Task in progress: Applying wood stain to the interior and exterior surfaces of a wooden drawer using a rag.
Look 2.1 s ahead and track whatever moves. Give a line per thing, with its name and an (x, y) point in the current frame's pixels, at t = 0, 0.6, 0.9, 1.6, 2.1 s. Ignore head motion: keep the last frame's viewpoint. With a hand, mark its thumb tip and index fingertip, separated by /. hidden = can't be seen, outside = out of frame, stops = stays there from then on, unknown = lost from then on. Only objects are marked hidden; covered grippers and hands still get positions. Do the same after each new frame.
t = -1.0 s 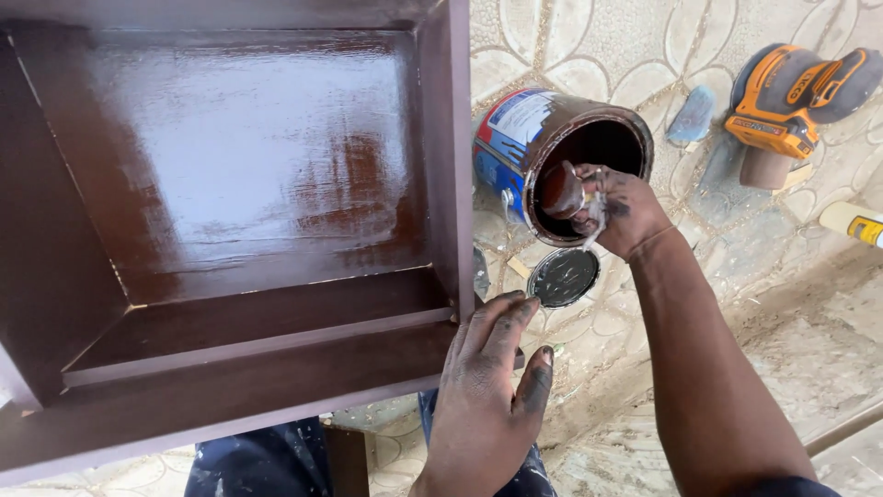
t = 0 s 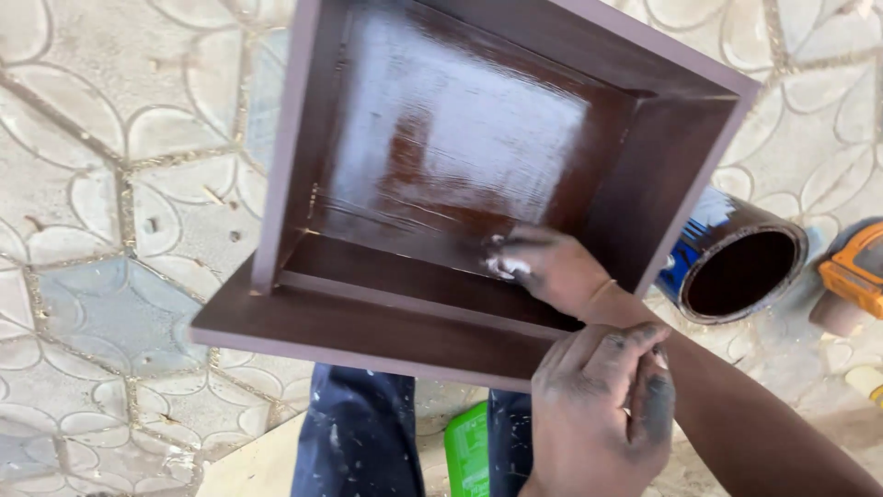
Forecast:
stain-soaked rag: (505, 261) (361, 231) (510, 271) (344, 187) (341, 186)
left hand: (650, 363)/(665, 329) (304, 275)/(296, 261) (244, 271)/(252, 257) (219, 261)/(239, 247) (245, 267)/(259, 254)
right hand: (507, 264)/(484, 261) (380, 242)/(385, 243) (520, 278)/(500, 268) (341, 196)/(335, 180) (334, 227)/(341, 227)

